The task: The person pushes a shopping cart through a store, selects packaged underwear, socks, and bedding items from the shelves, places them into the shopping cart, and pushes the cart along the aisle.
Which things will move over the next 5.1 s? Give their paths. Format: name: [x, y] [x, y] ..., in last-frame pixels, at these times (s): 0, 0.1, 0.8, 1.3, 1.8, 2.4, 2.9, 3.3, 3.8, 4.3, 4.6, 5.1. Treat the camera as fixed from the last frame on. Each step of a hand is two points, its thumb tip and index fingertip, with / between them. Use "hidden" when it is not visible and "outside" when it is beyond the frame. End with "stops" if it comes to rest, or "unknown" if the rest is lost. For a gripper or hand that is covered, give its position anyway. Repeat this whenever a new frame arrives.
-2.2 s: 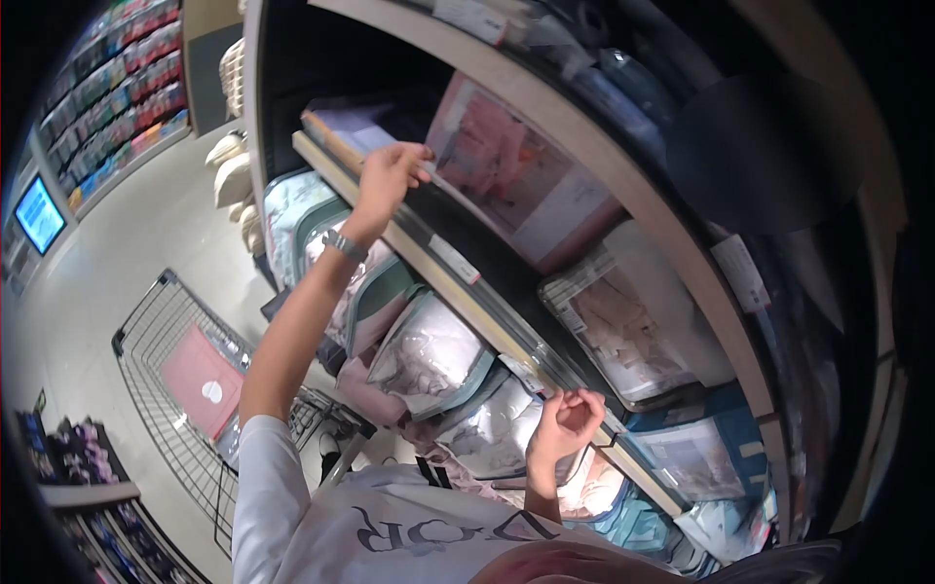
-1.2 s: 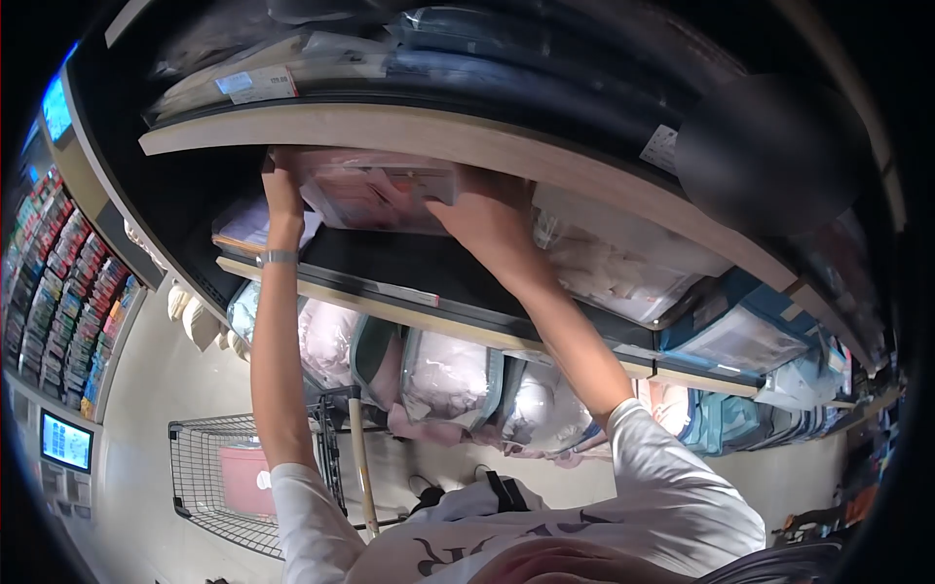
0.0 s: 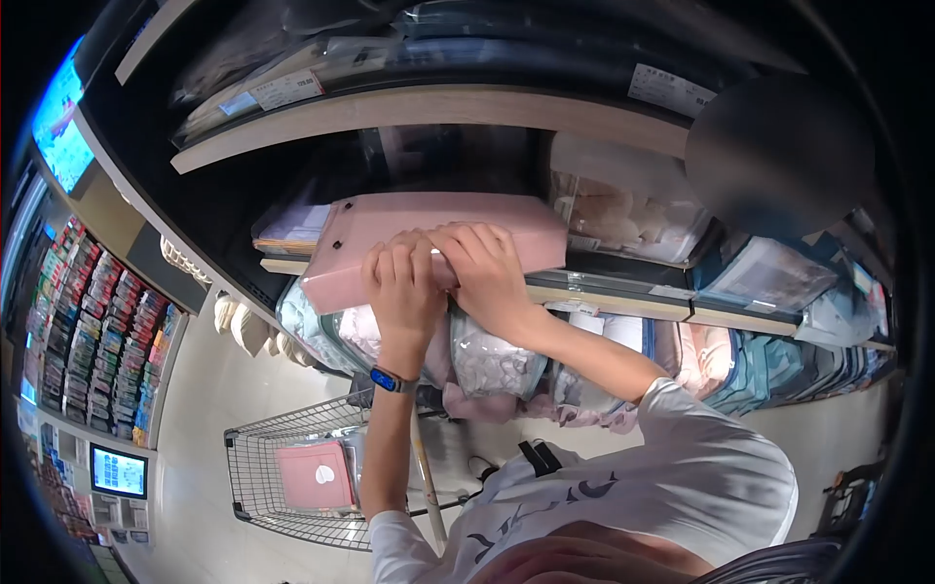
pink boxed bedding set with bed photo: [435, 237] [442, 253] [460, 318] [460, 337] [451, 362] [508, 467] [508, 524] [485, 548] outside outside outside [400, 567]
left hand: [429, 264]/[428, 240] [438, 290]/[438, 270] [437, 427]/[415, 407] [463, 410]/[463, 389] [468, 484]/[449, 455] [488, 515]/[482, 500] [464, 577]/[453, 556] outside outside outside outside outside
right hand: [453, 272]/[438, 238] [466, 298]/[450, 264] [496, 386]/[482, 377] [512, 411]/[537, 378] [525, 447]/[502, 419] [524, 423]/[496, 422] unknown

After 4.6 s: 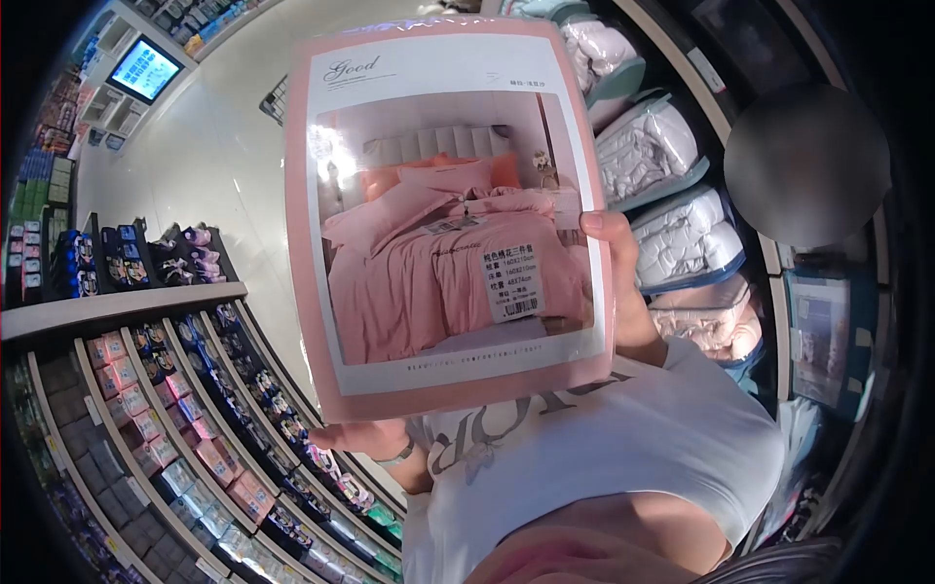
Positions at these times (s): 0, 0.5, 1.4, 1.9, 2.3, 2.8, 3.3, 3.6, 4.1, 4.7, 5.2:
pink boxed bedding set with bed photo: [446, 219] [471, 239] [393, 173] [483, 195] [404, 153] [373, 148] [375, 139] stops
wire shopping cart: [447, 119] [447, 119] [447, 119] [447, 119] [447, 119] [447, 119] [447, 119] [393, 105] [392, 135] [492, 167] [550, 199]
left hand: [313, 427]/[317, 366] [410, 268]/[391, 263] [369, 125]/[354, 141] [416, 143]/[428, 157] [393, 111]/[371, 131] [406, 126]/[392, 118] [444, 119]/[439, 113] [512, 197]/[498, 196] [501, 216]/[489, 217] [536, 268]/[519, 262] [561, 290]/[546, 276]
right hand: [589, 219]/[523, 192] [503, 184]/[499, 153] [416, 66]/[416, 45] [467, 84]/[469, 85] [431, 58]/[431, 48] [410, 122]/[400, 104] [445, 107]/[436, 100] [480, 146]/[477, 141] [474, 164]/[479, 164] [516, 232]/[515, 231] [545, 257]/[545, 252]

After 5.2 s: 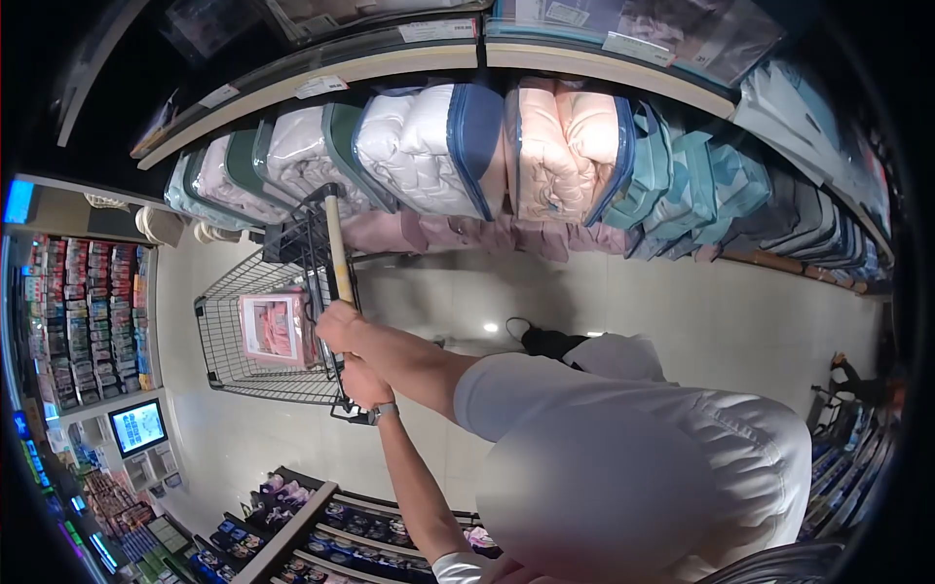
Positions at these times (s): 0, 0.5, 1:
wire shopping cart: [280, 321] [298, 324] [325, 361]
left hand: [369, 349]/[353, 352] [398, 365]/[387, 375] [441, 389]/[426, 397]
right hand: [336, 342]/[337, 337] [365, 358]/[364, 353] [397, 378]/[394, 369]

